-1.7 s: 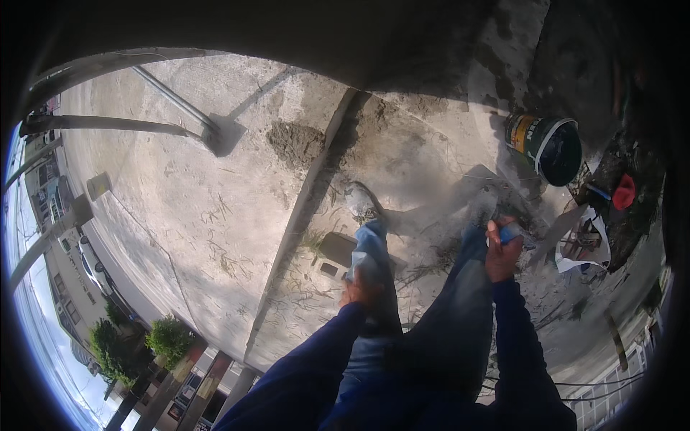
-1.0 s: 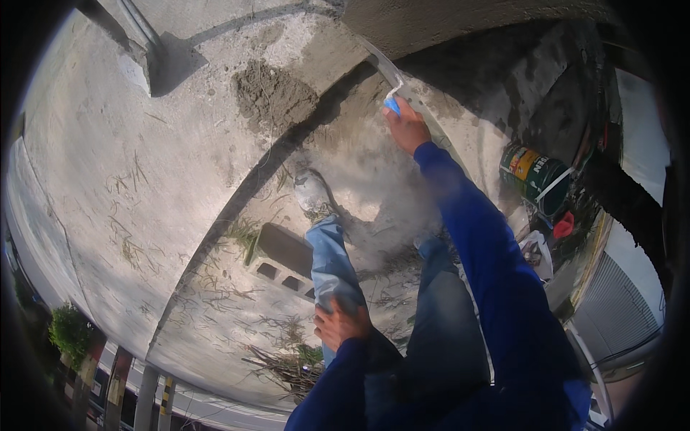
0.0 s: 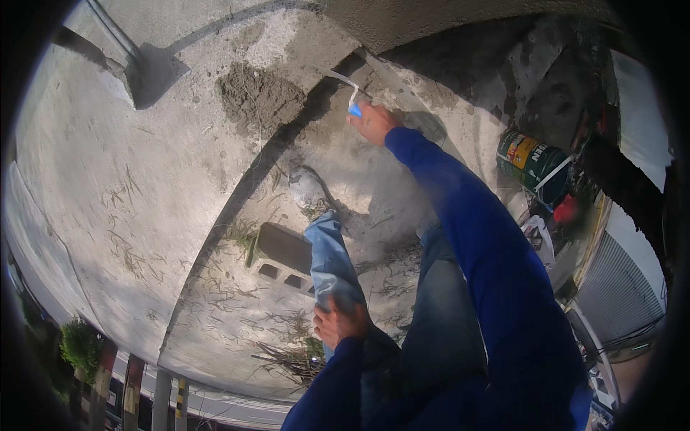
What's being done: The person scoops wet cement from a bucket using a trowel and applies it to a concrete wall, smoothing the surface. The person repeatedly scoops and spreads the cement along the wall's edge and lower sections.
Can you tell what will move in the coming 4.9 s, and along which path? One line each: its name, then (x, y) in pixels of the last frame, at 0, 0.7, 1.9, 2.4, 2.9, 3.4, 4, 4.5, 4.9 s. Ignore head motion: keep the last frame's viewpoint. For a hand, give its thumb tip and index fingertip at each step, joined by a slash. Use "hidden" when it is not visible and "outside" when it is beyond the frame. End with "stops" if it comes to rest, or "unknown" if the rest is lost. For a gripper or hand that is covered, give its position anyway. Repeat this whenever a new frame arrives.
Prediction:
trowel with blue and white handle: (354, 88) (311, 76) (363, 89) (425, 113) (398, 60) (421, 103) (411, 48) (418, 66) (412, 58)
left hand: (358, 308)/(329, 297) (353, 302)/(327, 291) (344, 304)/(316, 286) (350, 301)/(322, 285) (350, 303)/(319, 286) (350, 293)/(318, 279) stops
right hand: (350, 117)/(363, 112) (313, 104)/(324, 95) (366, 92)/(354, 104) (425, 116)/(416, 126) (400, 62)/(388, 73) (423, 103)/(411, 113) (409, 52)/(401, 54) (421, 71)/(409, 79) (413, 61)/(402, 68)

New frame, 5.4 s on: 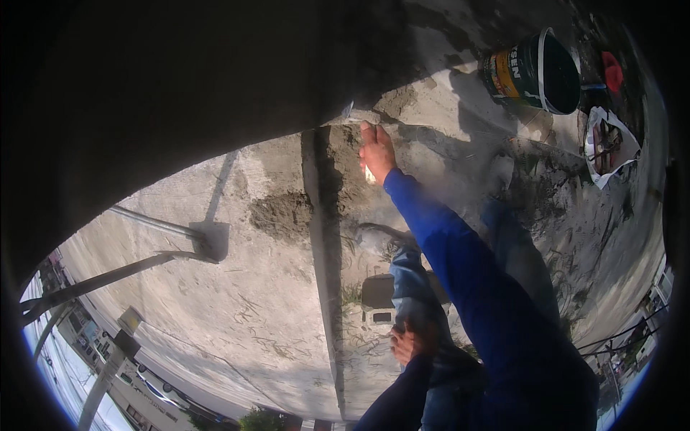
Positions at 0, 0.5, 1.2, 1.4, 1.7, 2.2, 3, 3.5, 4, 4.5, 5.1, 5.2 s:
trowel with blue and white handle: (357, 120) (379, 155) (550, 250) (546, 254) (560, 215) (568, 224) (524, 191) (397, 133) (408, 161) (368, 197) (364, 233) (379, 216)
green Boysen paint bucket: (533, 73) (533, 73) (533, 73) (533, 73) (533, 73) (529, 80) (534, 88) stops
left hand: (433, 323)/(405, 316) (432, 321)/(405, 316) (500, 134)/(469, 133) (513, 98)/(491, 105) (500, 106)/(491, 112) (528, 114)/(530, 117) (447, 263)/(434, 256) (414, 340)/(411, 328) (428, 344)/(419, 332) (441, 345)/(432, 335) (437, 344)/(430, 332) (431, 344)/(426, 332)
right hand: (363, 121)/(362, 135) (393, 159)/(402, 161) (554, 257)/(550, 257) (549, 260)/(547, 262) (564, 229)/(561, 232) (571, 228)/(570, 233) (537, 220)/(531, 196) (408, 161)/(400, 141) (416, 186)/(411, 169) (380, 220)/(370, 204) (385, 247)/(377, 237) (389, 231)/(388, 220)

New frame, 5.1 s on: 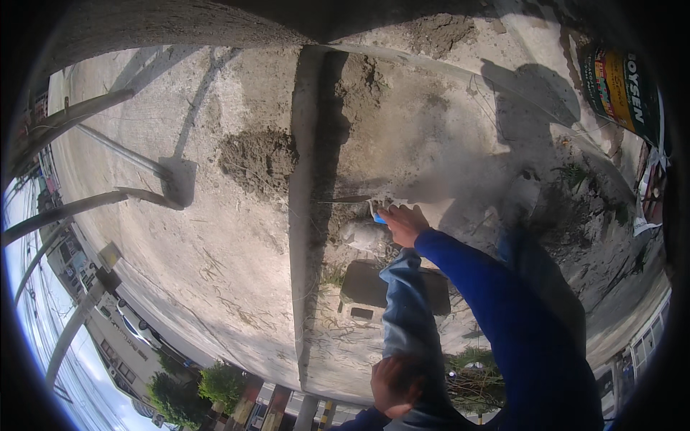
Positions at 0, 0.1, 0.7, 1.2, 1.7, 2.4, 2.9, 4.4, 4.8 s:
trowel with blue and white handle: (370, 201) (395, 184) (386, 130) (411, 114) (416, 154) (374, 105) (382, 124) (530, 76) hidden
left hand: (422, 377)/(418, 360) (415, 376)/(415, 358) (367, 359)/(369, 348) (381, 364)/(383, 348) (375, 364)/(381, 349) (348, 344)/(352, 331) (357, 344)/(358, 334) (430, 343)/(427, 320) (381, 326)/(376, 305)
right hand: (392, 226)/(386, 211) (403, 207)/(405, 194) (406, 138)/(395, 149) (420, 118)/(420, 135) (411, 177)/(416, 182) (358, 120)/(368, 121) (373, 146)/(385, 150) (530, 109)/(530, 122) unknown

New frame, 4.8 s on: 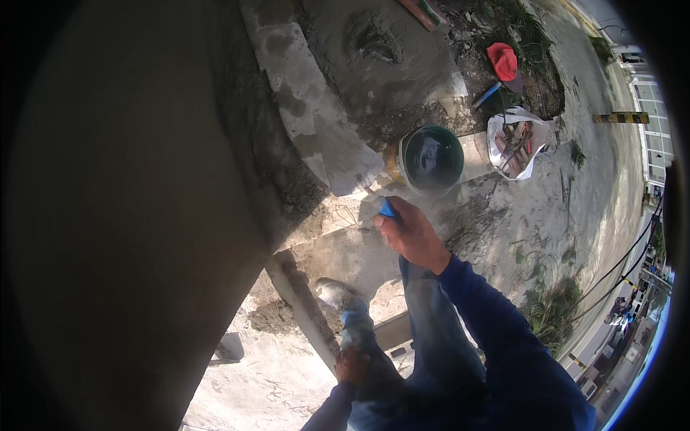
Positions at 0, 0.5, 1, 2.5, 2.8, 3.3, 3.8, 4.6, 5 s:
trowel with blue and white handle: (371, 191) (416, 71) (415, 85) (524, 216) (501, 236) (361, 281) (350, 295) (301, 298) (280, 324)
left hand: (367, 358)/(359, 351) (412, 347)/(404, 343) (438, 339)/(428, 332) (416, 335)/(403, 332) (410, 346)/(397, 339) (371, 361)/(364, 357) (299, 333)/(298, 330) (249, 341)/(243, 339) (297, 361)/(287, 360)
right hand: (377, 219)/(383, 219) (422, 93)/(420, 85) (423, 111)/(422, 102) (531, 231)/(533, 227) (507, 252)/(509, 248) (378, 297)/(381, 283) (362, 303)/(369, 291) (311, 307)/(318, 301) (286, 329)/(294, 325)

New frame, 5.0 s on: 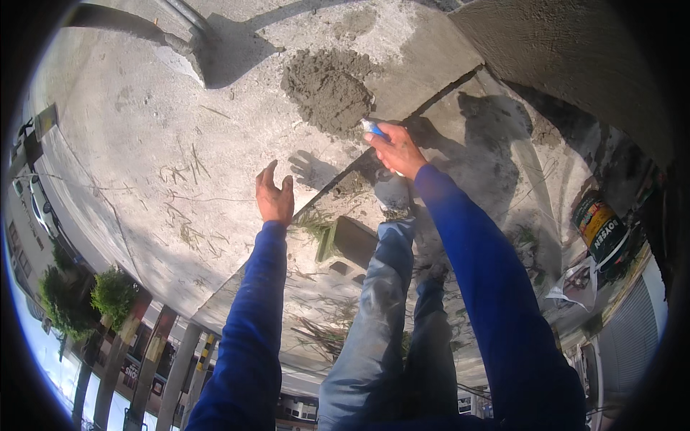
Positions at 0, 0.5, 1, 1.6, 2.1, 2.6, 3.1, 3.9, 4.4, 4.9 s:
trowel with blue and white handle: (365, 123) (422, 198) (599, 278) (662, 252) (654, 263) (489, 179) (539, 126) (624, 145) (545, 141) (557, 135)
left hand: (288, 178)/(275, 162) (270, 215)/(283, 207) (416, 283)/(395, 265) (518, 381)/(507, 373) (522, 368)/(517, 359) (453, 285)/(449, 250) (464, 275)/(450, 248) (461, 281)/(450, 251) (458, 284)/(447, 256) (472, 277)/(456, 253)
right hand: (367, 137)/(378, 147) (429, 221)/(440, 230) (589, 298)/(588, 288) (654, 255)/(657, 254) (646, 267)/(647, 259) (482, 194)/(470, 197) (536, 117)/(525, 120) (622, 142)/(613, 144) (554, 151)/(548, 139) (567, 141)/(561, 131)

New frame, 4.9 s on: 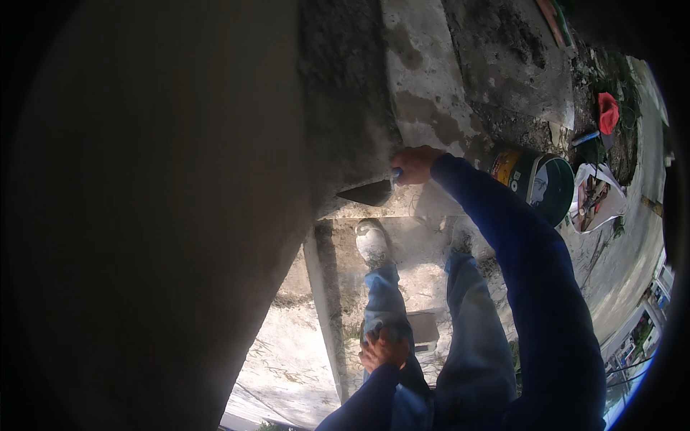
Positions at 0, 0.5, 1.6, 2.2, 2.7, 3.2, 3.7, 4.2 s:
trowel with blue and white handle: (391, 183) (389, 121) (374, 74) (379, 135) (333, 81) (413, 41) (381, 53) (384, 113)
right hand: (401, 179)/(399, 168) (391, 158)/(390, 137) (363, 109)/(370, 89) (364, 150)/(368, 147) (324, 95)/(326, 95) (413, 51)/(403, 53) (381, 83)/(382, 64) (360, 143)/(371, 124)

